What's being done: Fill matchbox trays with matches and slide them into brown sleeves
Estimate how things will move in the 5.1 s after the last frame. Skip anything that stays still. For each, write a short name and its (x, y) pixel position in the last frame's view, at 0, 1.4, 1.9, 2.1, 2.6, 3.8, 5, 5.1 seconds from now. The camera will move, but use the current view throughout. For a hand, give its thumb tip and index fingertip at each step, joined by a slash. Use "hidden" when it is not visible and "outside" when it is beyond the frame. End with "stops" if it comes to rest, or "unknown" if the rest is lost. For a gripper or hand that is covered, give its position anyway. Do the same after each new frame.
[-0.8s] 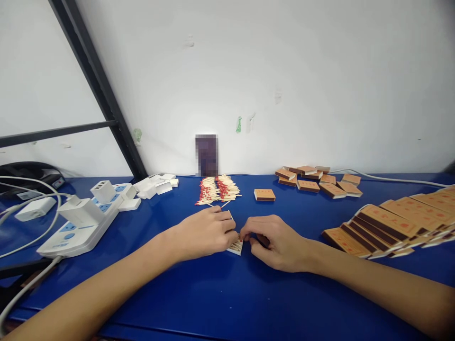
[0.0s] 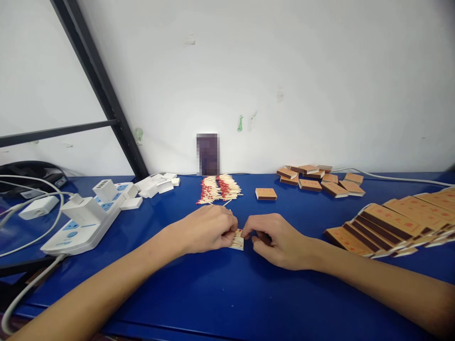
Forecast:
red-tipped match: hidden (211, 211) (215, 210) (229, 222) (240, 219) (240, 219) hidden hidden
left hand: (227, 233)/(228, 239) (205, 206)/(205, 205) (209, 209)/(206, 213) (221, 222)/(217, 227) (223, 206)/(218, 217) (207, 205)/(205, 207) (227, 244)/(228, 228) (226, 247)/(224, 233)
right hand: (257, 240)/(245, 243) (238, 230)/(232, 215) (242, 232)/(229, 216) (250, 215)/(238, 216) (252, 212)/(241, 213) (240, 224)/(233, 219) (241, 233)/(235, 223) (242, 234)/(234, 222)

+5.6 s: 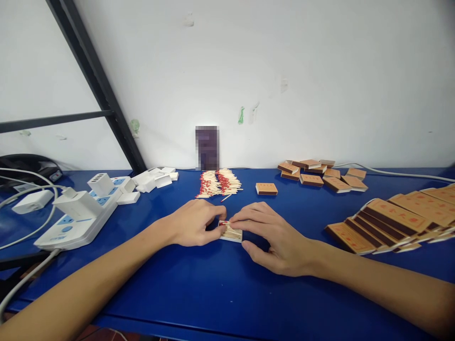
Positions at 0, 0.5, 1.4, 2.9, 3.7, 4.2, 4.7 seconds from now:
red-tipped match: hidden hidden hidden hidden hidden (207, 209) (225, 215)
left hand: (225, 228)/(220, 227) (208, 199)/(207, 204) (205, 200)/(203, 204) (206, 197)/(206, 197) (203, 194)/(202, 196) (205, 196)/(202, 201) (219, 215)/(216, 218)

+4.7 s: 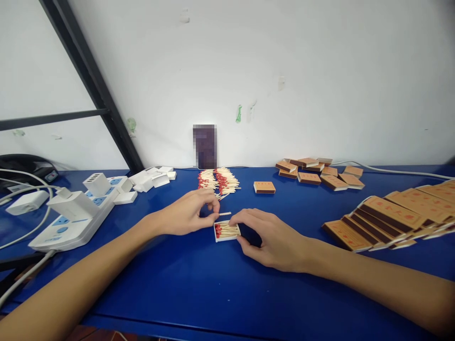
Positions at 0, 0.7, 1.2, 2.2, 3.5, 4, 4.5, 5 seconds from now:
red-tipped match: (223, 214) (211, 217) (209, 214) (229, 230) hidden hidden hidden hidden
small bunch of matches: hidden hidden hidden hidden (220, 205) (226, 211) (233, 230) hidden
left hand: (217, 215)/(214, 217) (209, 219)/(204, 216) (201, 214)/(198, 218) (222, 234)/(216, 238) (210, 202)/(208, 205) (220, 215)/(218, 219) (222, 230)/(222, 230) (219, 208)/(220, 206)
right hand: (242, 238)/(230, 230) (243, 237)/(230, 236) (240, 238)/(224, 236) (243, 239)/(223, 230) (240, 239)/(226, 237) (244, 236)/(233, 225) (243, 238)/(233, 231) (241, 239)/(234, 241)

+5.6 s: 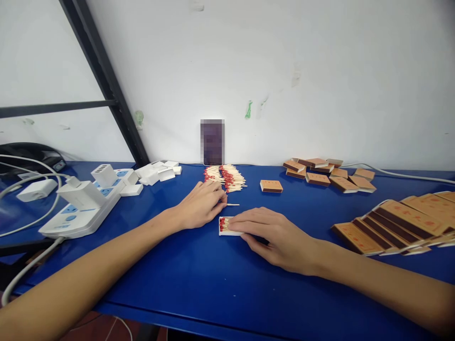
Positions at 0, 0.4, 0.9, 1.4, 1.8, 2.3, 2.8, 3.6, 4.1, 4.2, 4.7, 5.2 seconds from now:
red-tipped match: (232, 205) (240, 224) (240, 230) hidden hidden hidden hidden hidden hidden hidden hidden hidden
left hand: (226, 202)/(223, 206) (230, 226)/(229, 228) (234, 228)/(232, 228) (224, 202)/(222, 206) (222, 199)/(219, 199) (221, 197)/(218, 199) (232, 218)/(231, 223) (233, 234)/(230, 222) (229, 228)/(228, 223) (227, 227)/(228, 224) (227, 225)/(227, 225) (229, 236)/(231, 217)
right hand: (247, 236)/(226, 231) (249, 236)/(235, 218) (248, 235)/(246, 236) (248, 236)/(251, 240) (247, 236)/(245, 237) (246, 236)/(232, 230) (249, 236)/(247, 235) (248, 237)/(233, 226) (248, 235)/(235, 231) (248, 235)/(234, 232) (247, 236)/(234, 232) (250, 223)/(237, 211)

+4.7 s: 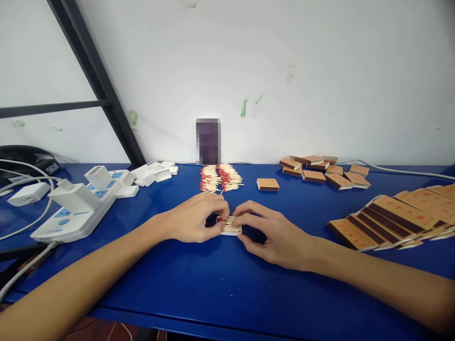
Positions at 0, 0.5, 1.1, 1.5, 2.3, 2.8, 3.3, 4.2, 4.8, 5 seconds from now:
white matchbox tray: (230, 226) (229, 224) (237, 217) (239, 216) (239, 215) (240, 215) (242, 222) (247, 235) hidden hidden
brown matchbox sleeve: (268, 184) (268, 184) (267, 205) (264, 218) (261, 218) (260, 217) (254, 223) (251, 234) (343, 220) (349, 225)
left hand: (224, 225)/(224, 225) (226, 235)/(228, 217) (232, 224)/(243, 213) (232, 224)/(241, 216) (231, 220)/(241, 213) (232, 220)/(243, 215) (242, 236)/(253, 201) (243, 241)/(253, 217) (226, 210)/(230, 203) (182, 164)/(182, 166)
right hand: (243, 235)/(231, 232) (247, 222)/(233, 210) (268, 212)/(262, 204) (268, 226)/(259, 215) (259, 228)/(256, 213) (260, 225)/(256, 212) (254, 233)/(250, 220) (259, 245)/(242, 232) (340, 233)/(323, 213) (356, 245)/(334, 231)

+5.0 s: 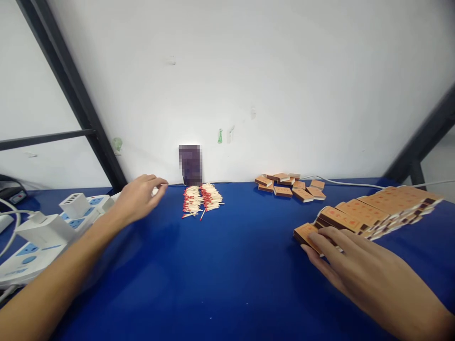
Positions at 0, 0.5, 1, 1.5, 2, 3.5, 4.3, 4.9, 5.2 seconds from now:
white matchbox tray: hidden (146, 194) (212, 251) (211, 263) stops
brown matchbox sleeve: (264, 180) (264, 180) (261, 182) (240, 194) (233, 236) (233, 236) hidden hidden hidden
red-tipped match: hidden hidden hidden hidden (193, 217) (215, 245) (210, 261) stops
red-tipped match: hidden hidden hidden hidden hidden hidden (194, 224) (200, 244) (202, 245)
left hand: (167, 188)/(167, 189) (151, 194)/(153, 191) (211, 240)/(222, 240) (190, 213)/(195, 212) (188, 216)/(188, 218) (203, 246)/(203, 250) (188, 223)/(187, 221) (198, 242)/(196, 241) (197, 245)/(196, 249)

